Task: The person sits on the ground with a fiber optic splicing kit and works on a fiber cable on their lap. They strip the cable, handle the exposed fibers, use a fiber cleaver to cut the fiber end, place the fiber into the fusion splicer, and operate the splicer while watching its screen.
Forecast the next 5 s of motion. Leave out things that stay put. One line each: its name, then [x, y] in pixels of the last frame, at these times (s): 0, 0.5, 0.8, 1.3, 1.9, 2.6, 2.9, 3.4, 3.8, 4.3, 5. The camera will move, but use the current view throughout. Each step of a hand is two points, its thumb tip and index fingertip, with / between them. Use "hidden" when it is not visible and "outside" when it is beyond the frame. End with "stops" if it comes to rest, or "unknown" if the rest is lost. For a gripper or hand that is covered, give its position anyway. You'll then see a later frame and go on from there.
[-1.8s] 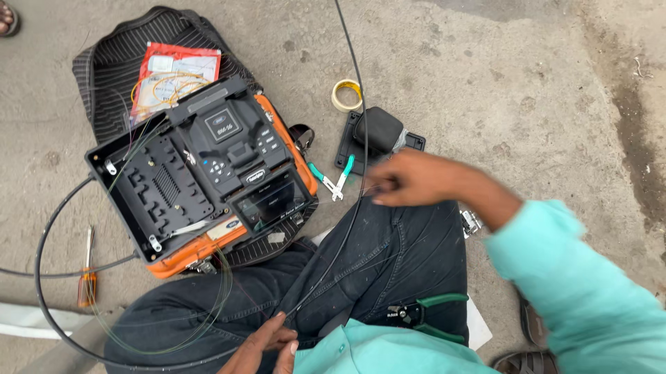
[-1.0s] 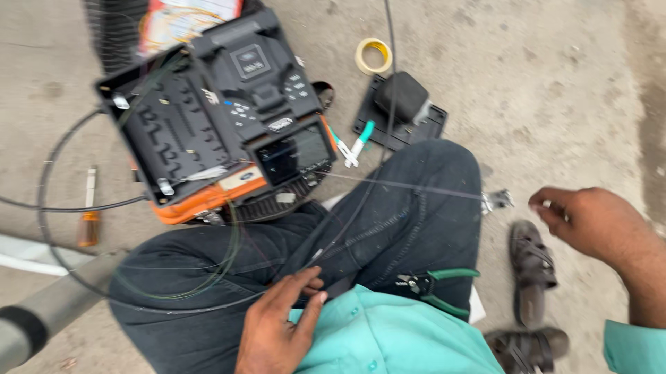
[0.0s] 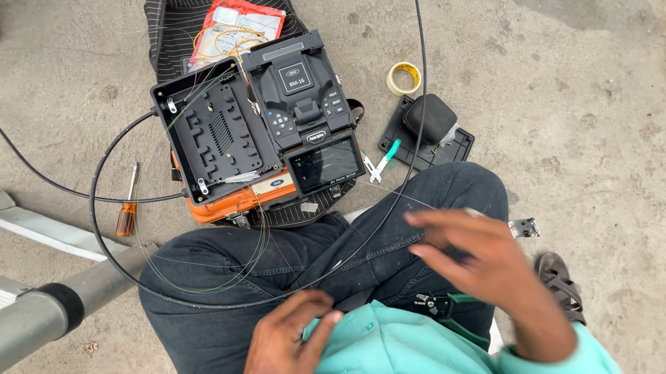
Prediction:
left hand: [331, 316]/[328, 307] [239, 318]/[232, 338] [197, 310]/[215, 348] [189, 314]/[219, 338] [202, 308]/[220, 340] [206, 306]/[220, 339] [209, 306]/[219, 341] [208, 304]/[220, 338] [213, 301]/[222, 336] [216, 301]/[223, 333] [286, 340]/[267, 345]
right hand: [421, 254]/[425, 226] [365, 173]/[370, 145] [354, 166]/[350, 143] [352, 173]/[350, 140] [351, 177]/[351, 140] [355, 172]/[350, 140] [359, 171]/[351, 140] [377, 155]/[362, 133] [418, 123]/[415, 101] [405, 78]/[401, 68] [359, 254]/[360, 246]

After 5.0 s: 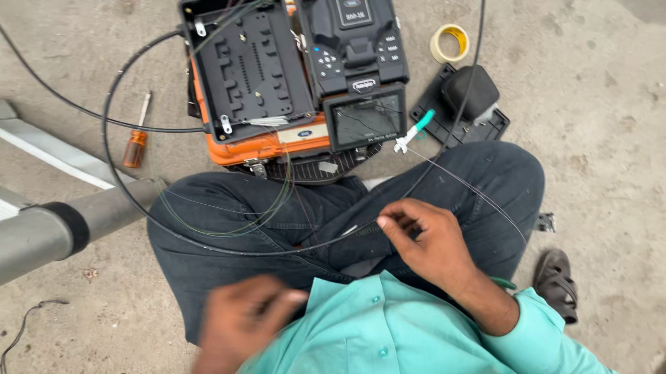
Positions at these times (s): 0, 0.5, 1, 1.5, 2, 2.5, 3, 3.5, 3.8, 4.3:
thin pink optical fiber with clear sleeve: hidden [313, 229] [311, 233] [374, 240] [375, 226] [344, 171] [338, 184] [275, 100] [272, 44] [300, 30]
left hand: [298, 296]/[277, 299] [346, 259]/[347, 250] [347, 256]/[348, 249] [372, 269]/[366, 259] [368, 265]/[361, 247] [338, 257]/[342, 243] [330, 192]/[339, 192] [275, 79]/[285, 88] [278, 38]/[279, 42] [302, 18]/[307, 5]
right hand: [383, 223]/[384, 216] [437, 233]/[434, 222] [411, 246]/[408, 235] [386, 265]/[379, 253] [373, 241]/[369, 238] [350, 182]/[336, 188] [343, 207]/[351, 177] [338, 234]/[334, 232] [334, 265]/[332, 261] [329, 282]/[328, 274]

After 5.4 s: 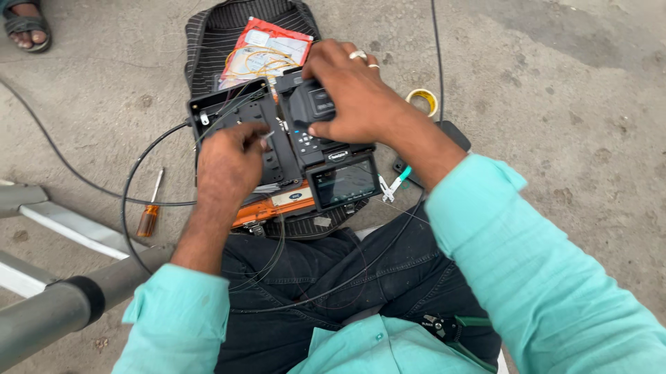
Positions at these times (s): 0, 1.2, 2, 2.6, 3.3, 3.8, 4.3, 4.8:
dark green-handled fiber stripper: [447, 327] [447, 327] [447, 327] [447, 327] [447, 327] [444, 339] [459, 339] [449, 330]
black fusion splicer wind cover: [315, 103] [336, 154] stops
thin pink optical fiber with clear sleeve: [267, 135] [281, 128] [285, 124] [295, 96] [346, 238] [376, 325] [419, 318] [415, 318]
left hand: [270, 134]/[271, 122] [289, 136]/[283, 118] [283, 118]/[289, 125] [284, 93]/[288, 96] [324, 237]/[322, 233] [353, 335]/[351, 327] [406, 330]/[404, 325] [412, 328]/[407, 329]
right hand: [310, 135]/[303, 75] [309, 130]/[301, 111] [326, 87]/[319, 78] [365, 103]/[357, 101] [496, 122]/[526, 81] outside/[450, 332] [425, 342]/[426, 324] [415, 334]/[417, 324]

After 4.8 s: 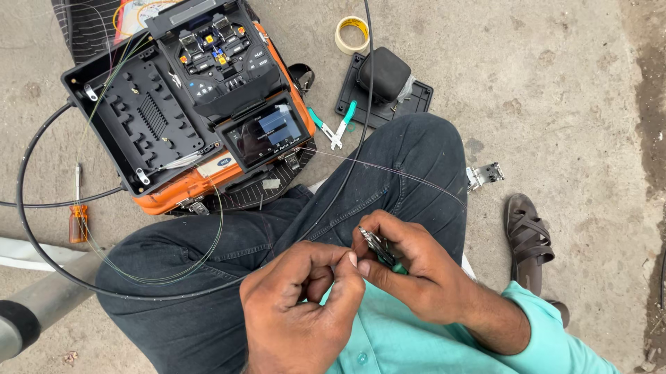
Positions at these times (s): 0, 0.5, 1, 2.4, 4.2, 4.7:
white fiber cleaver: [484, 176] [484, 176] [484, 176] [484, 176] [381, 179] [354, 193]
dark green-handled fiber stripper: [383, 252] [383, 254] [387, 259] [409, 266] hidden hidden
thin pink optical fiber with clear sleeve: [354, 249] [355, 250] [364, 260] hidden hidden [339, 227]
left hand: [352, 260]/[346, 262] [350, 260]/[347, 261] [360, 270]/[346, 283] [336, 260]/[332, 254] unknown
right hand: [358, 266]/[360, 256] [358, 264]/[364, 256] [359, 266]/[355, 247] [401, 271]/[405, 245] [390, 171]/[385, 102] [352, 242]/[342, 150]

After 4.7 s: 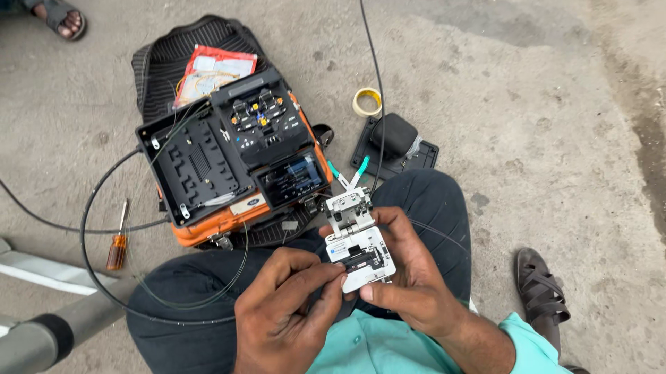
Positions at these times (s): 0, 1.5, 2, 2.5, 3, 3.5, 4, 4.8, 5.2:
white fiber cleaver: [357, 244] [366, 228] [363, 230] [365, 228] [360, 238] [376, 221] [387, 220] [404, 207] [416, 206]
thin pink optical fiber with clear sleeve: [347, 270] [351, 256] [348, 259] [350, 259] hidden hidden hidden hidden [384, 241]
left hand: [331, 279]/[330, 264] [345, 261]/[334, 244] [342, 266]/[333, 246] [341, 264]/[348, 247] [336, 247]/[330, 199] [383, 272]/[368, 231] [387, 250]/[377, 201] [379, 233]/[360, 193] [375, 251]/[372, 236]
right hand: [355, 280]/[351, 212] [371, 245]/[365, 205] [370, 270]/[364, 204] [370, 271]/[363, 203] [364, 281]/[359, 212] [387, 285]/[374, 189] [368, 270]/[372, 193] [411, 245]/[400, 180] [427, 234]/[407, 183]

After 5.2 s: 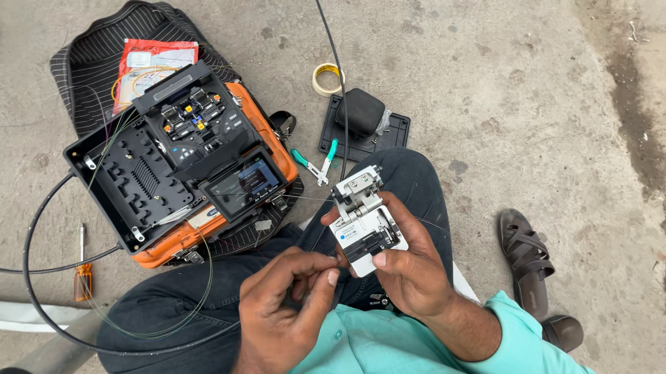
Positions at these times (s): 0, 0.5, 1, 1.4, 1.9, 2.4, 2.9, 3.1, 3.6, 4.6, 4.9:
white fiber cleaver: [366, 226] [418, 257] [505, 185] [448, 168] [457, 167] stops
thin pink optical fiber with clear sleeve: [340, 264] hidden hidden hidden [167, 149] [163, 148] [163, 145] [164, 145] [163, 146] hidden hidden
left hand: [331, 276]/[325, 261] [257, 244]/[251, 238] [174, 246]/[164, 241] [149, 176]/[145, 171] [165, 158]/[162, 148] [161, 157]/[159, 148] [161, 158]/[159, 147] [162, 157]/[159, 148] [162, 159]/[158, 148] [120, 236]/[90, 210] [106, 234]/[89, 219]
right hand: [381, 256]/[358, 196] [447, 281]/[404, 212] [472, 201]/[499, 163] [417, 165]/[442, 142] [445, 132]/[476, 113] [154, 79]/[136, 59] [152, 98]/[140, 83] [146, 96]/[138, 85] [140, 66]/[142, 70] [290, 64]/[281, 49] [284, 114]/[289, 107]

